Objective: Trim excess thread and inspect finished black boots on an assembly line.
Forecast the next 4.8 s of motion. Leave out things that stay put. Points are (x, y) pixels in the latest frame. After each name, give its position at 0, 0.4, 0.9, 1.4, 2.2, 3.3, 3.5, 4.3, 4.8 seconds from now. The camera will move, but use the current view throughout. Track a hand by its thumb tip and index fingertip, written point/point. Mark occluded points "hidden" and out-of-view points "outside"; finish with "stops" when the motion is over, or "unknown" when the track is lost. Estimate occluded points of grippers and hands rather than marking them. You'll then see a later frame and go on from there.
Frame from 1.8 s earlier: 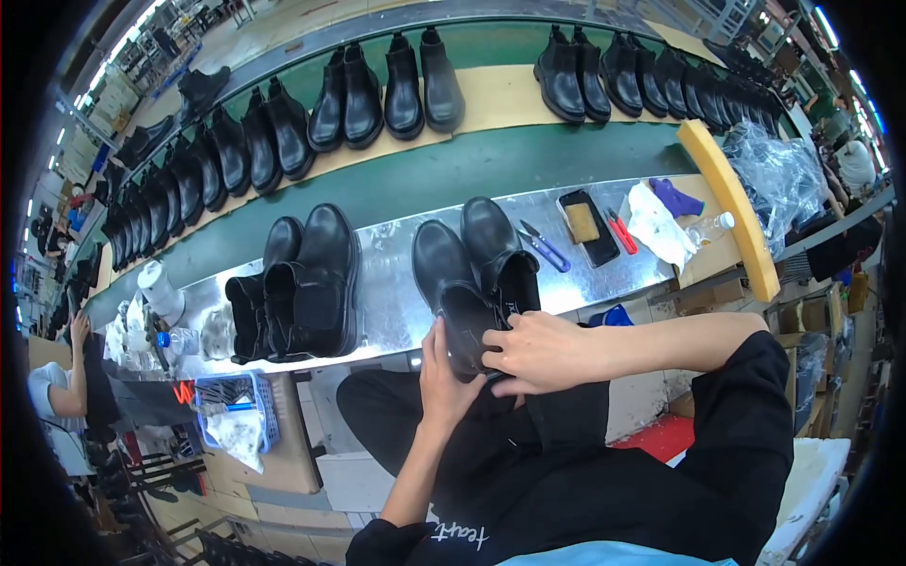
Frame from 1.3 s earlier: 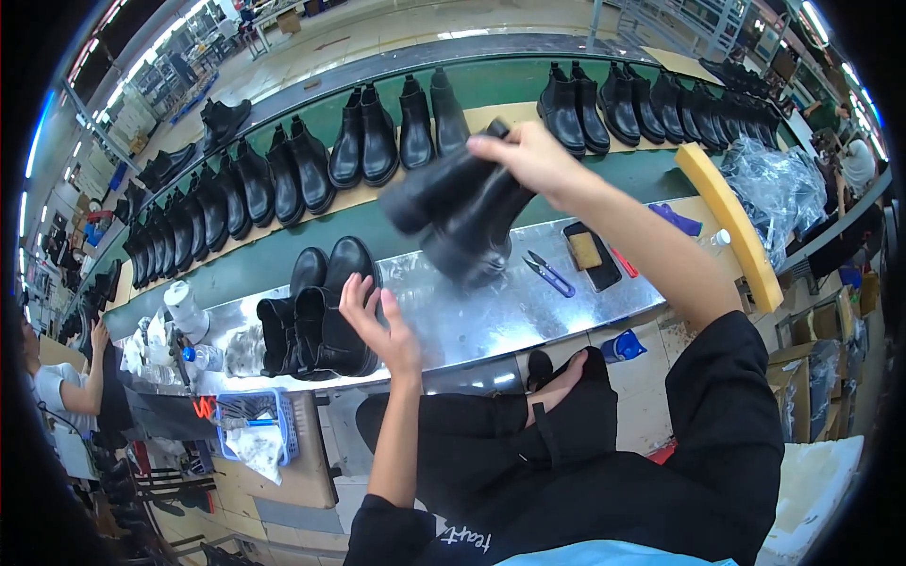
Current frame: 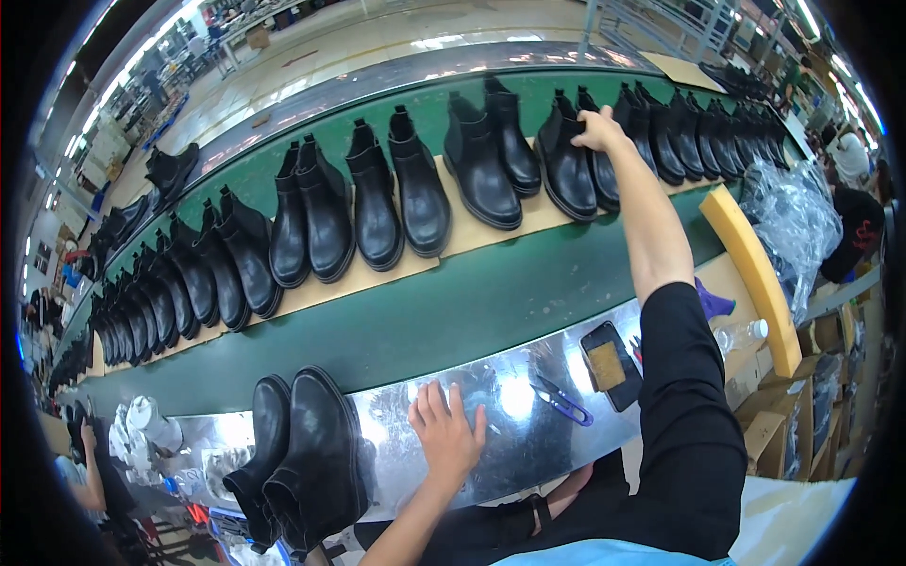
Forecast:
black leather ankle boot: (512, 141) (512, 141) (512, 141) (512, 141) (520, 156) (517, 216) stops
black leather ankle boot: (600, 158) (632, 157) (503, 258) (405, 426) (399, 423) (420, 450) (420, 450) (435, 452) (438, 451)
black leather ankle boot: (565, 163) (596, 163) (499, 325) (470, 431) (466, 415) (472, 476) stops
purple-handled thread snips: (562, 402) (562, 402) (562, 402) (562, 402) (562, 402) (564, 406) (566, 406) (608, 423) (489, 491)
right hand: (576, 138)/(584, 120) (610, 136)/(614, 123) (544, 253)/(535, 235) (454, 397)/(446, 391) (541, 189)/(541, 198) (569, 413)/(573, 397) (571, 413)/(573, 399) (593, 415)/(594, 389) (496, 501)/(470, 481)

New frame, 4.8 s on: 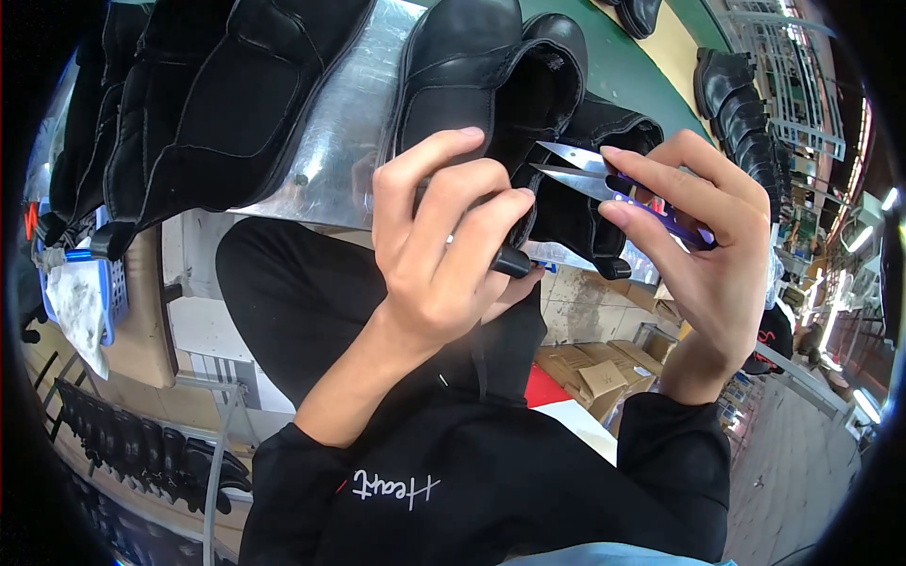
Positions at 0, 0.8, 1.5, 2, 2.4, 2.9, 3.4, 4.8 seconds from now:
purple-handled thread snips: (623, 191) (616, 194) (644, 214) (649, 214) (660, 210) (650, 207) (664, 206) (647, 209)
left hand: (508, 208)/(518, 194) (530, 208)/(501, 213) (545, 213)/(524, 210) (555, 204)/(522, 223) (551, 214)/(521, 225) (551, 216)/(521, 224) (545, 213)/(517, 226) (537, 208)/(512, 227)
right hand: (617, 215)/(618, 154) (609, 209)/(611, 166) (632, 231)/(638, 187) (637, 230)/(642, 189) (644, 222)/(653, 186) (641, 228)/(650, 187) (651, 225)/(664, 185) (637, 227)/(649, 186)

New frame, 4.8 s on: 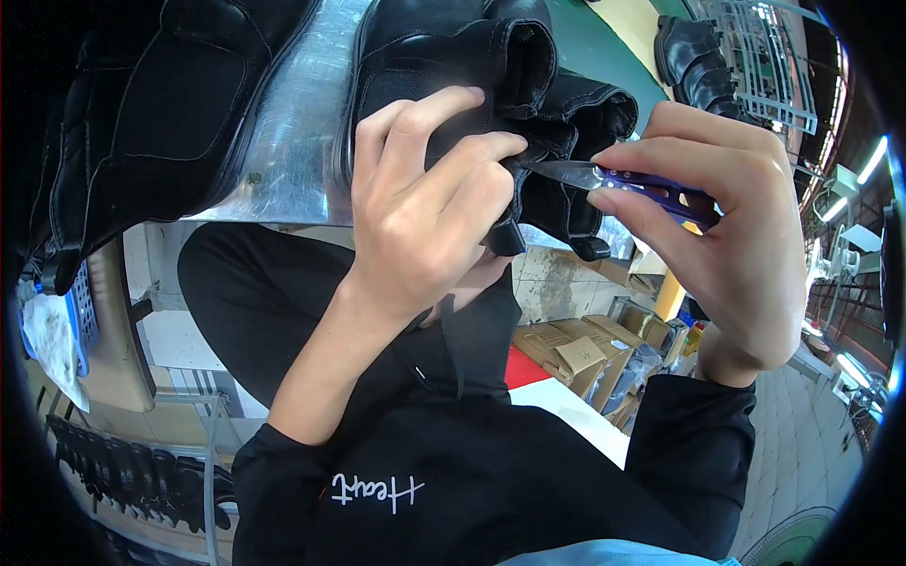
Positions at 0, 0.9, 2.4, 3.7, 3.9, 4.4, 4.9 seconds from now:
black leather ankle boot: (446, 82) (413, 84) stops
purple-handled thread snips: (623, 184) (574, 162) (562, 123) (561, 121) (564, 125) (553, 111) (564, 117)
left hand: (504, 188)/(477, 209) (403, 235)/(343, 199) (478, 224)/(463, 207) (416, 198)/(409, 188) (421, 208)/(411, 198) (404, 210)/(382, 198) (408, 218)/(387, 209)
right hand: (613, 203)/(624, 159) (565, 143)/(573, 137) (556, 127)/(566, 151) (558, 129)/(565, 142) (559, 132)/(564, 141) (556, 122)/(561, 129) (560, 124)/(568, 130)

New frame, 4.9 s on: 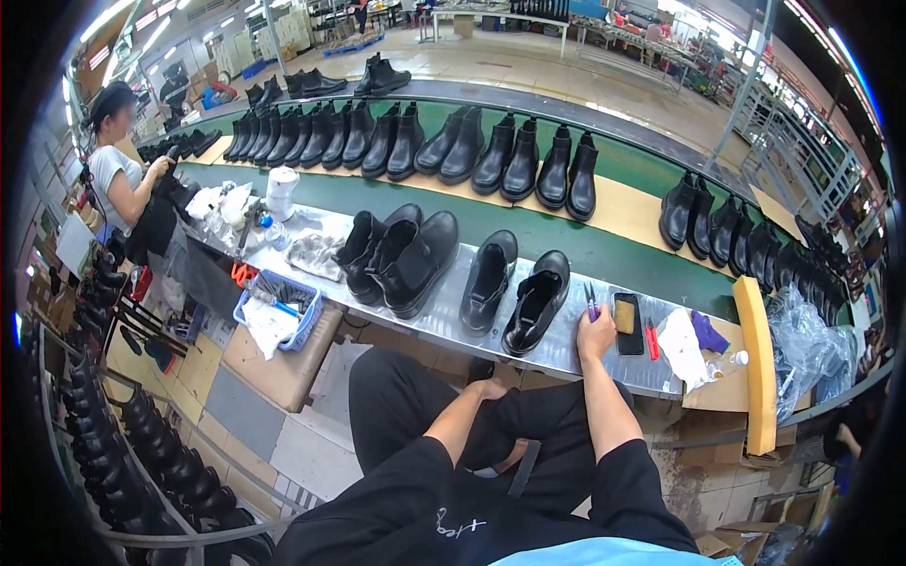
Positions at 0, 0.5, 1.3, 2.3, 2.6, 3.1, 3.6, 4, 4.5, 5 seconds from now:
black leather ankle boot: (537, 303) (537, 303) (556, 313) (573, 364) (568, 361) (550, 352) (548, 353) (532, 339) (532, 340) (540, 338)
purple-handled thread snips: (592, 304) (600, 313) (598, 313) (613, 392) (591, 391) (589, 345) (573, 336) (553, 327) (549, 313) (564, 302)
left hand: (514, 395)/(503, 394) (517, 402)/(513, 396) (534, 345)/(531, 330) (551, 372)/(557, 364) (545, 357)/(549, 348) (546, 338)/(545, 321) (530, 335)/(528, 322) (512, 323)/(515, 310) (523, 327)/(516, 310) (529, 319)/(524, 309)
right hand: (590, 309)/(597, 312) (595, 314)/(602, 324) (572, 307)/(588, 312) (585, 383)/(604, 392) (571, 378)/(587, 385) (577, 338)/(583, 334) (557, 332)/(561, 330) (536, 330)/(541, 321) (532, 324)/(538, 315) (560, 314)/(559, 302)

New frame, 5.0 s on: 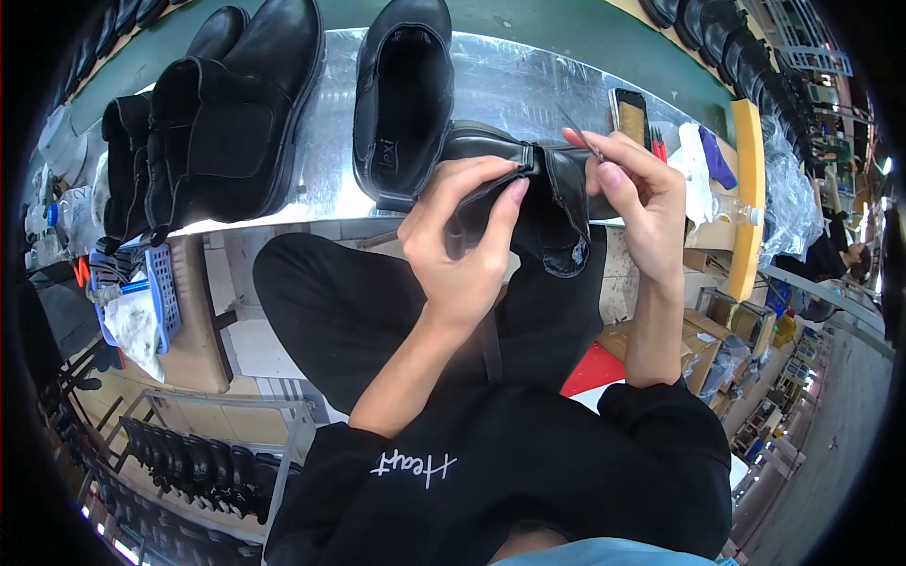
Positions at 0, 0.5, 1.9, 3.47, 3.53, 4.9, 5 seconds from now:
black leather ankle boot: (527, 195) (527, 194) (530, 198) (538, 197) (540, 197) (543, 189) (547, 185)
purple-handled thread snips: (587, 144) (602, 175) (605, 187) (591, 172) (592, 169) (596, 155) (637, 143)
left hand: (517, 185)/(508, 167) (520, 185)/(513, 169) (510, 186)/(507, 170) (515, 170)/(512, 165) (515, 170)/(511, 165) (508, 159)/(512, 153) (508, 157)/(512, 149)
right hand: (584, 172)/(573, 140) (584, 189)/(578, 139) (571, 205)/(592, 148) (602, 181)/(586, 143) (599, 180)/(584, 143) (609, 170)/(599, 127) (626, 166)/(632, 105)

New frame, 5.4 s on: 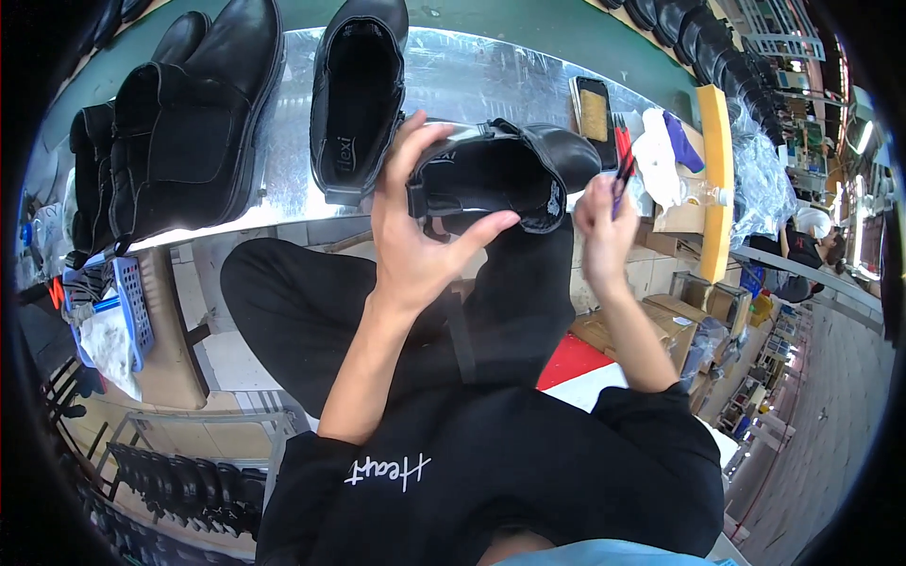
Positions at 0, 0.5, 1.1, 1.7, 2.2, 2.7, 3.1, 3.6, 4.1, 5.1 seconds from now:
black leather ankle boot: (358, 102) (358, 102) (358, 102) (358, 102) (358, 102) (358, 102) (358, 102) (358, 102) (345, 97) outside
black leather ankle boot: (498, 175) (488, 139) (453, 105) (453, 105) (453, 105) (453, 105) (471, 129) (431, 125) (428, 93) outside
purple-handled thread snips: (623, 177) (581, 187) (547, 129) (537, 135) hidden hidden hidden hidden hidden (531, 140)
left hand: (505, 210)/(443, 128) (450, 230)/(451, 205) (320, 271)/(304, 259) unknown
right hand: (599, 174)/(588, 194) (556, 182)/(524, 168) (534, 134)/(554, 117) (527, 122)/(543, 112) (406, 234)/(429, 151) (403, 207)/(368, 137) (459, 166)/(464, 106) (424, 153)/(368, 96) (372, 178)/(399, 157) outside

